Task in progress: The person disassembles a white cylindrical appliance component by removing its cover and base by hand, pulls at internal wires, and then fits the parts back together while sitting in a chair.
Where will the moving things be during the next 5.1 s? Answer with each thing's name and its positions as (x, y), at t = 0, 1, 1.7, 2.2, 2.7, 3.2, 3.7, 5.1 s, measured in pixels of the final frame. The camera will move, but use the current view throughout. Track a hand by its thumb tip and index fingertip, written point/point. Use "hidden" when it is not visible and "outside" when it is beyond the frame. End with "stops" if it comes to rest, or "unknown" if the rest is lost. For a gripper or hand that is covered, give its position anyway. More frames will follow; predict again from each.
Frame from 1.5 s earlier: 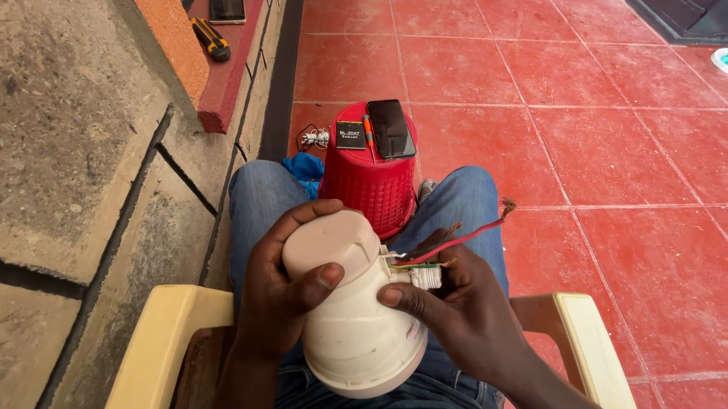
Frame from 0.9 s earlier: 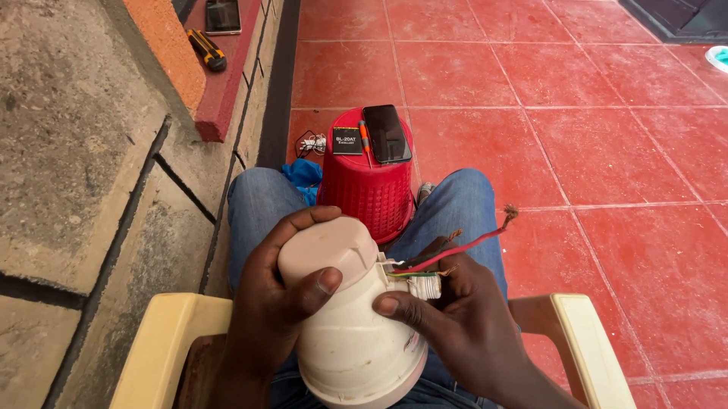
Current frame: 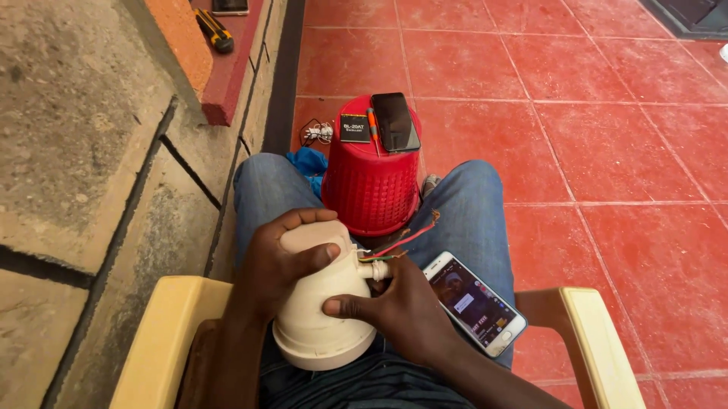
white smartphone: (473, 303) (473, 303) (473, 303) (473, 303) (473, 303) (469, 297) (468, 297) (480, 280)
left hand: (334, 251)/(334, 218) (335, 240)/(318, 215) (297, 273)/(315, 241) (292, 270)/(310, 244) (294, 265)/(317, 241) (298, 257)/(321, 234) (297, 253)/(320, 232) (297, 251)/(318, 232)
right hand: (319, 304)/(332, 298) (304, 316)/(327, 295) (339, 274)/(318, 261) (337, 278)/(319, 260) (464, 272)/(455, 242) (430, 293)/(442, 239) (427, 283)/(467, 253) (443, 244)/(475, 230)

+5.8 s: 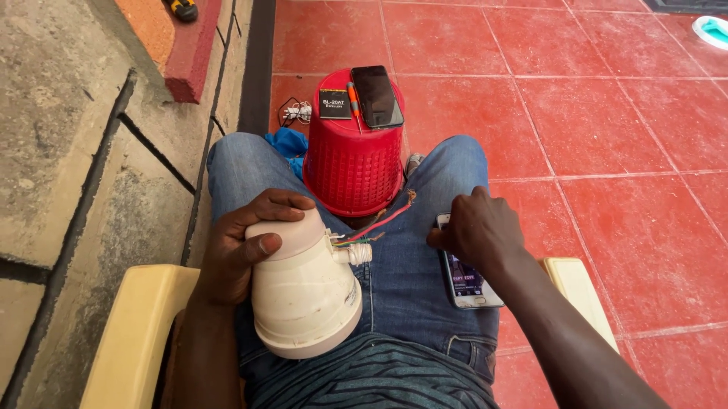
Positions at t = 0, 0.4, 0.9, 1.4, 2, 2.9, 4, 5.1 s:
white electric shower head with wires: (303, 284) (302, 282) (302, 285) (303, 281) (312, 272) (319, 288) (342, 267) (336, 265)
white smartphone: (466, 268) (467, 269) (468, 271) (469, 264) (484, 243) stops
left hand: (276, 238)/(299, 216) (276, 237)/(299, 216) (276, 238)/(298, 216) (275, 238)/(298, 215) (302, 251)/(309, 195) (334, 253)/(342, 224) (353, 237)/(360, 193) (363, 211)/(357, 193)
right hand: (429, 234)/(468, 224) (429, 235)/(468, 225) (429, 235)/(470, 225) (434, 231)/(468, 221) (348, 276)/(350, 242) (341, 290)/(372, 294) (345, 300)/(402, 280) (329, 285)/(370, 285)

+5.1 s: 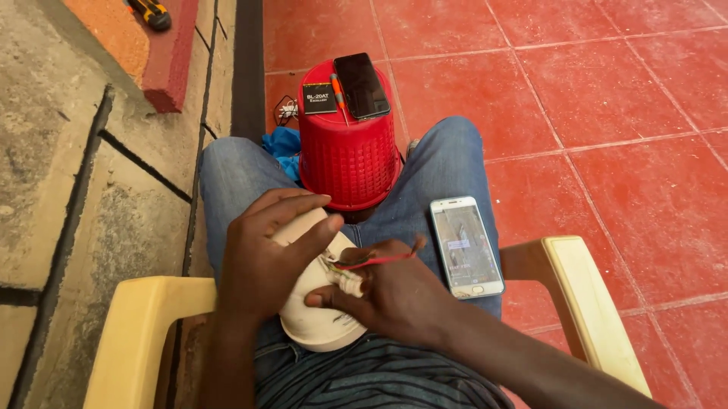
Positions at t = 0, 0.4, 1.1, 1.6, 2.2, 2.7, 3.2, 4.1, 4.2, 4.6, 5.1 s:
white electric shower head with wires: (314, 279) (311, 300) (320, 279) (322, 278) (340, 220) (295, 221) (285, 222) (299, 224) (299, 224) (284, 230) (285, 208)
left hand: (337, 222)/(330, 202) (304, 259)/(327, 227) (332, 212)/(331, 197) (270, 215)/(294, 164) (276, 206)/(329, 194) (232, 218)/(295, 192) (233, 225)/(296, 193) (243, 237)/(281, 206) (243, 235)/(280, 203) (217, 240)/(269, 173) (232, 224)/(308, 197)
right hand: (308, 301)/(355, 296) (326, 317)/(327, 295) (304, 311)/(351, 288) (342, 255)/(348, 242) (390, 202)/(386, 209) (372, 234)/(369, 211) (374, 236)/(367, 217) (392, 224)/(384, 209) (393, 226)/(384, 208) (371, 244)/(360, 206) (242, 404)/(255, 281)

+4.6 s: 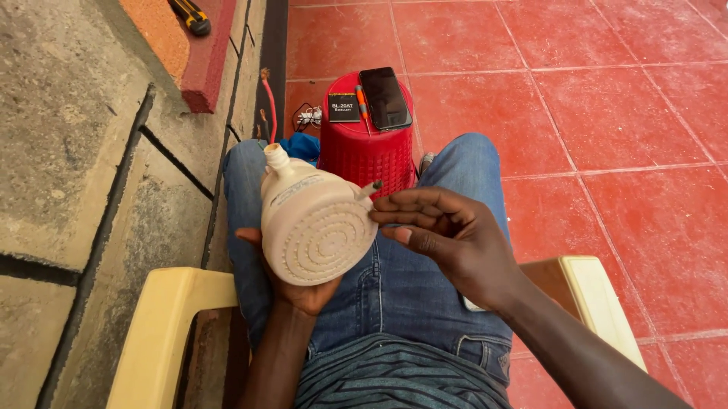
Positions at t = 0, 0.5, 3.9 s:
white electric shower head with wires: (312, 223) (314, 202) hidden
left hand: (252, 227)/(300, 169) (258, 217)/(332, 195) unknown
right hand: (397, 237)/(388, 202) (273, 378)/(293, 262) unknown

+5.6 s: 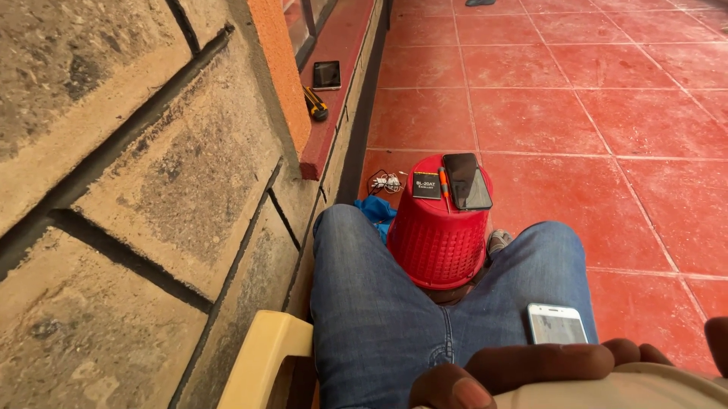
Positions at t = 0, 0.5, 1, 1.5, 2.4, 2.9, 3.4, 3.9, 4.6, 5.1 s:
white electric shower head with wires: hidden (546, 360) (456, 286) (429, 271) (459, 277) (458, 274) (463, 284) (450, 277) (450, 276) (418, 278)

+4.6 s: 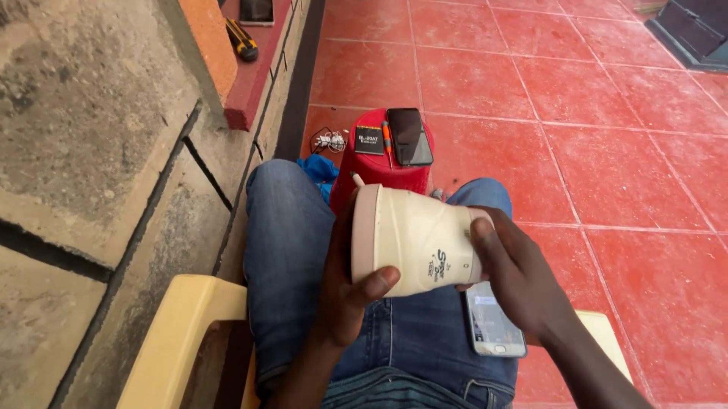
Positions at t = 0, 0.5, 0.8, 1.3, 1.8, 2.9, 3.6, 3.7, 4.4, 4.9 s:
white electric shower head with wires: (416, 241) (379, 244) (370, 250) (371, 246) (370, 243) (369, 245) (370, 241) (369, 244) (357, 244) (363, 243)
left hand: (394, 270)/(362, 190) (345, 231)/(354, 212) (337, 227)/(353, 216) (335, 227)/(346, 209) (353, 255)/(310, 204) (355, 250)/(319, 206) (335, 238)/(325, 208) (335, 237)/(330, 210) (320, 231)/(327, 207) (335, 239)/(318, 201)
right hand: (477, 219)/(450, 222) (394, 195)/(422, 211) (388, 207)/(421, 222) (389, 213)/(417, 217) (404, 197)/(412, 213) (405, 191)/(403, 187) (388, 188)/(393, 196) (389, 190)/(393, 198) (370, 227)/(387, 182) (402, 192)/(408, 221)

